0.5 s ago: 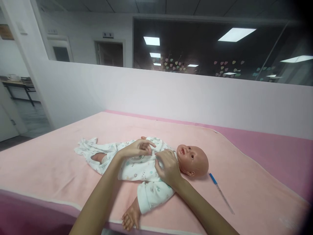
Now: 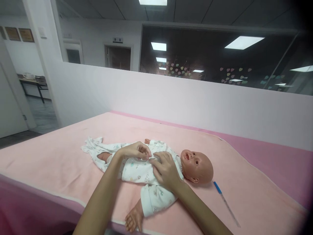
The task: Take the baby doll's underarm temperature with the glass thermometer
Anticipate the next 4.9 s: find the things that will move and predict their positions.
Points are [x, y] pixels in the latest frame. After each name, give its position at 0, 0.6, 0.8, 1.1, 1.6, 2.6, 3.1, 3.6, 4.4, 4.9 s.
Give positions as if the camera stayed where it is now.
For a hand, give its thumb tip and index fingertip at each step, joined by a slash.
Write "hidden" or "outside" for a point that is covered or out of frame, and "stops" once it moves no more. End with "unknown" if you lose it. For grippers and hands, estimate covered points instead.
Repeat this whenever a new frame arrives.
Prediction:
white patterned baby onesie: [142, 170] [141, 169] [142, 168] [142, 168] [142, 169] [142, 169] [142, 168] [141, 167] [139, 163] [139, 163]
left hand: [149, 159]/[152, 158] [148, 155]/[150, 150] [148, 155]/[150, 149] [149, 157]/[153, 152] [148, 161]/[154, 154] [146, 163]/[151, 157] [146, 162]/[151, 155] [145, 149]/[136, 153] [158, 143]/[151, 152] [163, 153]/[156, 159]
right hand: [156, 165]/[151, 162] [150, 163]/[147, 162] [152, 166]/[147, 166] [151, 162]/[149, 162] [152, 159]/[149, 158] [153, 158]/[150, 159] [154, 159]/[152, 157] [155, 157]/[153, 158] [229, 174]/[230, 171] unknown

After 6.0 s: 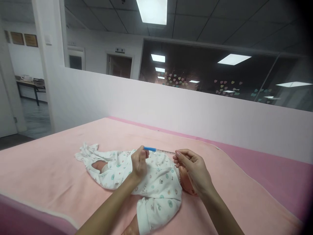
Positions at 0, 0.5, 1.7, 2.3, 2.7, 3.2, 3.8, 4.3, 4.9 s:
glass thermometer with blue cap: [160, 151] [167, 159] [210, 130] [190, 147] [231, 151] [247, 224] [228, 224] [226, 216] [226, 216]
left hand: [142, 150]/[148, 158] [154, 160]/[154, 167] [160, 161]/[161, 159] [162, 160]/[156, 168] [164, 161]/[157, 168] [165, 163]/[158, 170] [165, 162]/[158, 170] [166, 163]/[162, 166] [169, 165]/[169, 166]
right hand: [178, 152]/[176, 154] [180, 153]/[177, 156] [201, 125]/[207, 143] [191, 134]/[199, 151] [223, 145]/[229, 165] [244, 219]/[247, 225] [228, 226]/[227, 226] [213, 197]/[212, 197] [175, 170]/[175, 175]

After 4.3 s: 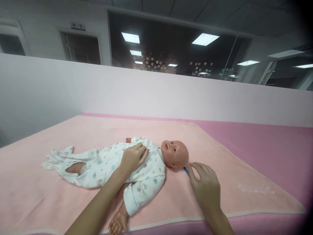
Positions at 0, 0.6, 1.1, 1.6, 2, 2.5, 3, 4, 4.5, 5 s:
left hand: [147, 150]/[144, 154] [150, 151]/[151, 152] [154, 149]/[155, 151] [153, 149]/[156, 150] [154, 148]/[157, 149] [155, 148]/[158, 149] [150, 147]/[152, 149] [141, 153]/[141, 150] [142, 152]/[140, 150] [142, 154]/[139, 152]
right hand: [188, 167]/[187, 167] [157, 154]/[157, 158] [158, 152]/[159, 155] [157, 152]/[157, 155] [157, 152]/[157, 154] [157, 151]/[155, 149] [158, 152]/[155, 150] [141, 157]/[141, 156] [144, 156]/[143, 158] [144, 156]/[143, 158]

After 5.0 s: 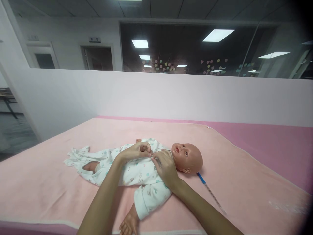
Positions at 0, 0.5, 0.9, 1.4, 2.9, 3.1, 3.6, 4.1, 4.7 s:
glass thermometer with blue cap: [211, 193] [211, 193] [211, 193] [211, 193] [211, 193] [211, 193] [209, 189] [221, 169] [168, 128]
left hand: [152, 155]/[149, 154] [152, 156]/[149, 154] [152, 157]/[150, 155] [142, 160]/[147, 153] [137, 158]/[141, 150] [138, 156]/[141, 150] [151, 137]/[150, 139] [165, 156]/[165, 154] [157, 160]/[165, 156]
right hand: [154, 158]/[153, 160] [154, 159]/[154, 161] [155, 158]/[154, 162] [155, 161]/[153, 165] [138, 158]/[139, 158] [140, 157]/[140, 156] [212, 188]/[214, 190] [228, 170]/[228, 175] [169, 128]/[170, 129]

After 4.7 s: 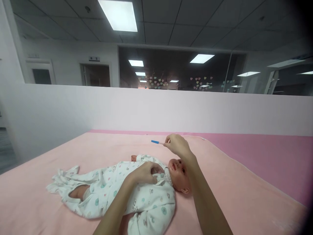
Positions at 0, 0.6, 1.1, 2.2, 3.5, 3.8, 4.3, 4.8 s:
glass thermometer with blue cap: [164, 144] [171, 146] [169, 157] hidden hidden hidden hidden hidden
left hand: [154, 180]/[163, 174] [159, 167]/[159, 164] [154, 154]/[153, 161] [156, 156]/[154, 160] [161, 163]/[160, 170] [162, 167]/[157, 175] [152, 150]/[151, 157] [151, 154]/[144, 161]
right hand: [166, 144]/[167, 145] [173, 146]/[173, 149] [171, 158]/[171, 156] [160, 164]/[158, 157] unknown

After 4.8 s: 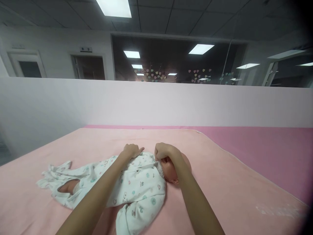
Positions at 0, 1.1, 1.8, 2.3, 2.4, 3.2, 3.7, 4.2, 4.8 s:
right hand: [161, 162]/[160, 162] [162, 151]/[168, 154] [162, 150]/[167, 156] [163, 151]/[164, 156] [163, 151]/[163, 154] [163, 152]/[159, 150] [163, 152]/[161, 152] [163, 151]/[166, 156] [163, 151]/[161, 151]

